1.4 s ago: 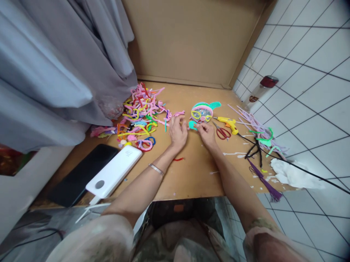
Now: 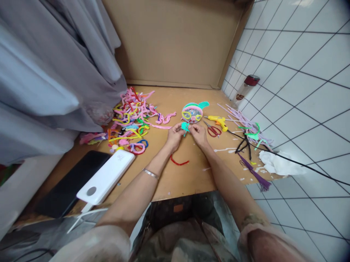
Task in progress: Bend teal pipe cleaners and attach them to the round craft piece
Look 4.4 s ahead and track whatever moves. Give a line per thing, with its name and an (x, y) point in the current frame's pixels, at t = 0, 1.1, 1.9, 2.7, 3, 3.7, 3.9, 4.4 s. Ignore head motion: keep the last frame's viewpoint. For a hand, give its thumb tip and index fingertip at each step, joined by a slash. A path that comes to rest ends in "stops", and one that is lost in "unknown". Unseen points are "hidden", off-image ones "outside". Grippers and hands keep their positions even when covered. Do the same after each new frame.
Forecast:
short teal pipe cleaner: (185, 134) (183, 130) (182, 127) (183, 127) (184, 127) (182, 127) stops
left hand: (186, 132)/(186, 126) (184, 123)/(181, 124) (184, 125)/(181, 122) (185, 125)/(182, 124) (186, 126)/(183, 125) (182, 122)/(180, 125) stops
right hand: (189, 126)/(193, 133) (182, 130)/(183, 128) (188, 128)/(187, 127) (185, 128)/(185, 128) (183, 128)/(186, 129) (181, 129)/(184, 130) (181, 129)/(185, 131) (182, 128)/(188, 132)

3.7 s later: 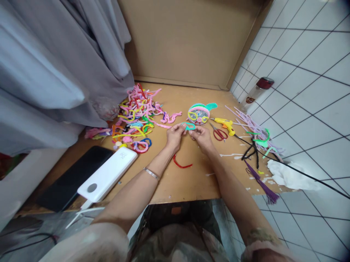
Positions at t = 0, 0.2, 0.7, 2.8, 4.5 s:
folded teal pipe cleaner: (190, 127) (189, 126) (189, 126) (227, 95) (207, 122)
short teal pipe cleaner: (188, 129) (187, 129) (186, 129) (231, 86) (206, 117)
left hand: (188, 124)/(186, 126) (187, 123)/(185, 127) (187, 122)/(185, 127) (111, 109)/(102, 88) (113, 88)/(116, 94)
right hand: (186, 131)/(189, 131) (186, 131)/(190, 133) (187, 129)/(194, 134) (226, 93)/(231, 92) (205, 120)/(208, 119)

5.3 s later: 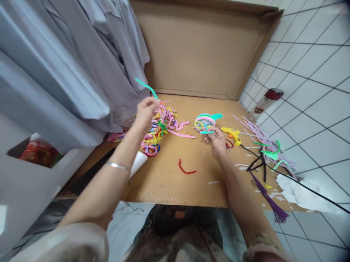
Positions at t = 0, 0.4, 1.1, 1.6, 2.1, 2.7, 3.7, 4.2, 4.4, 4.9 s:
folded teal pipe cleaner: (207, 132) (210, 131) (194, 131) (200, 135) (199, 135) (197, 139) stops
short teal pipe cleaner: (206, 128) (209, 128) (197, 149) stops
long teal pipe cleaner: (176, 135) (199, 157) stops
right hand: (204, 131)/(207, 130) (208, 131)/(211, 129) (200, 141)/(202, 139) (196, 136)/(200, 136) (195, 136)/(198, 139) (198, 136)/(197, 136) (200, 137)/(195, 140) (202, 133)/(199, 130) (203, 134)/(200, 131) (200, 136)/(198, 138)

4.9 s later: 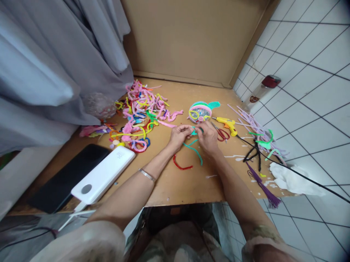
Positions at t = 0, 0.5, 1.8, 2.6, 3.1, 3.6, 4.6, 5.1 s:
folded teal pipe cleaner: (194, 132) (194, 130) (193, 124) (194, 125) (195, 125) (194, 125) (189, 123) (192, 123)
long teal pipe cleaner: (196, 151) (196, 151) (198, 132) (199, 135) (199, 135) (198, 135) (193, 134) (196, 133)
left hand: (195, 130)/(193, 130) (194, 127)/(190, 129) (192, 124)/(188, 125) (195, 125)/(190, 125) (196, 127)/(192, 127) (196, 127)/(192, 129) (190, 122)/(187, 127) (193, 123)/(189, 127)

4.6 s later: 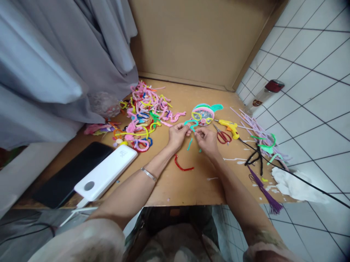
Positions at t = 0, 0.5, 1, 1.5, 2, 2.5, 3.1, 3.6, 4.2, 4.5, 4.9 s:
long teal pipe cleaner: (196, 135) (199, 135) (199, 135) (200, 135) (200, 136) (199, 136) (199, 136) (199, 137) (200, 146) (201, 147) (199, 144)
left hand: (192, 124)/(189, 129) (196, 125)/(192, 129) (198, 127)/(193, 129) (197, 129)/(194, 129) (198, 129)/(194, 130) (200, 129)/(194, 132) (198, 127)/(194, 133) (197, 127)/(194, 133) (197, 126)/(193, 133) stops

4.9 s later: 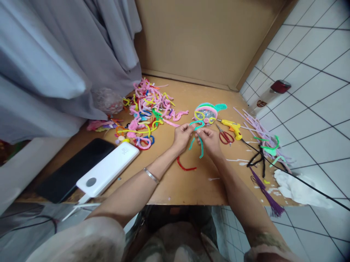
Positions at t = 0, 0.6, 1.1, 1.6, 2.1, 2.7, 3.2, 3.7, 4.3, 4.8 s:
folded teal pipe cleaner: (197, 124) (199, 125) (194, 121) (194, 121) (195, 122) (196, 127) (198, 135) (201, 137) stops
long teal pipe cleaner: (201, 144) (203, 145) (202, 137) (195, 137) (196, 140) (200, 128) (201, 121) (203, 120) (205, 118) (206, 119)
left hand: (198, 123)/(192, 133) (200, 125)/(193, 134) (195, 124)/(192, 129) (197, 124)/(191, 128) (198, 126)/(193, 129) (195, 133)/(194, 134) (197, 140)/(193, 141) (200, 141)/(194, 142) (204, 141)/(193, 143) (205, 136)/(200, 135)
right hand: (196, 129)/(197, 135) (199, 132)/(199, 136) (199, 128)/(197, 132) (198, 131)/(191, 131) (198, 133)/(190, 133) (202, 130)/(196, 131) (200, 130)/(199, 132) (200, 131)/(201, 132) stops

